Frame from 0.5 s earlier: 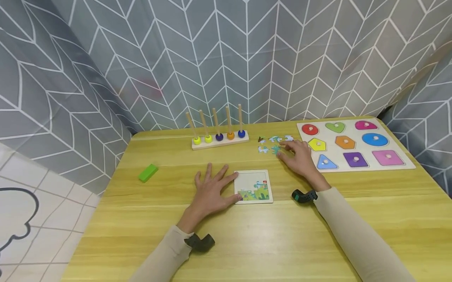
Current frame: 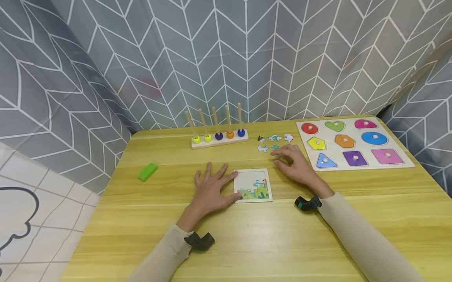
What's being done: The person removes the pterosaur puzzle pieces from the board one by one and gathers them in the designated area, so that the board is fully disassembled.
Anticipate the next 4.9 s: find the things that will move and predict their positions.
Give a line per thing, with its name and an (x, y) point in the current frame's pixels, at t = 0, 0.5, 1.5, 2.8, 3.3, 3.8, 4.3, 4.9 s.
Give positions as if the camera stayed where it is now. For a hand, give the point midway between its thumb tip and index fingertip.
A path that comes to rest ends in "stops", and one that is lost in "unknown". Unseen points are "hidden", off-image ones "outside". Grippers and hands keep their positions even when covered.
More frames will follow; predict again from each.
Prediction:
light blue puzzle piece with red spot: (263, 183) (263, 183) (262, 183) (286, 163) (287, 161) (288, 156) (288, 151) (289, 150)
right hand: (272, 159) (261, 180) (257, 186) (284, 164) (286, 162) (288, 158) (289, 152) (290, 148)

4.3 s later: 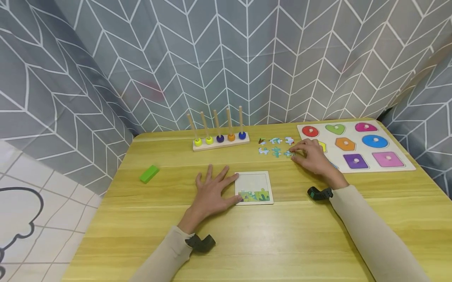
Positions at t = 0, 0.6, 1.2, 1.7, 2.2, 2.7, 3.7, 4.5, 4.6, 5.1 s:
right hand: (290, 154) (290, 151) (269, 164) (249, 185) (243, 194) (243, 195) (243, 194) (243, 188) stops

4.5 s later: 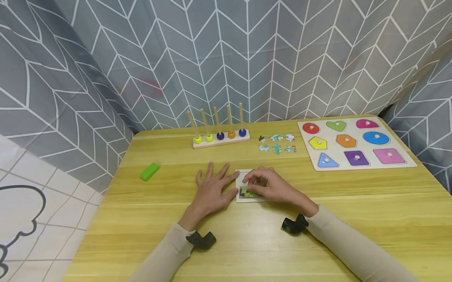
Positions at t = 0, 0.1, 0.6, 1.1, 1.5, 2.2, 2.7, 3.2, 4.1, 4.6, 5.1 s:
green corner puzzle piece with purple patch: (244, 191) (245, 188) (245, 189) (248, 188) (266, 169) (274, 165) (272, 164) (267, 161) stops
right hand: (244, 186) (245, 183) (245, 186) (248, 181) (267, 164) (275, 162) (273, 165) (267, 162) (264, 164) (256, 186) (255, 196)

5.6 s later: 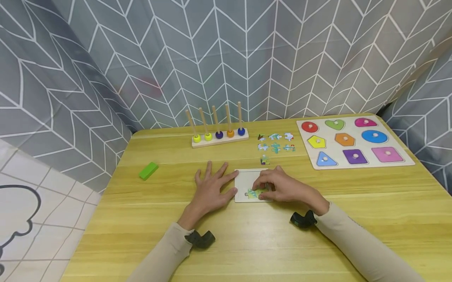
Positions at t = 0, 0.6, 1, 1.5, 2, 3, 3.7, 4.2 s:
green and teal edge puzzle piece: (253, 193) (253, 193) (253, 194) (252, 195) (252, 193) (278, 164) (278, 161) (277, 159)
right hand: (254, 196) (255, 195) (255, 195) (254, 194) (253, 191) (281, 159) stops

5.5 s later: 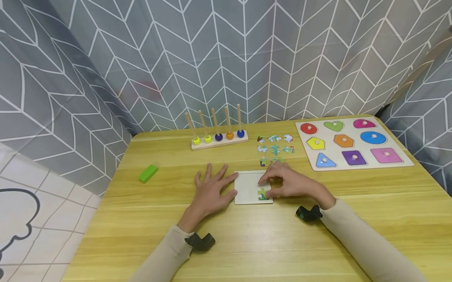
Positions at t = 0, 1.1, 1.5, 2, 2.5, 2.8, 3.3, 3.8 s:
green corner puzzle piece with leaves: (263, 194) (263, 195) (263, 195) (262, 195) (263, 194) (272, 181) (294, 165) hidden
right hand: (261, 191) (262, 197) (262, 197) (262, 195) (262, 190) (272, 177) (293, 161) unknown

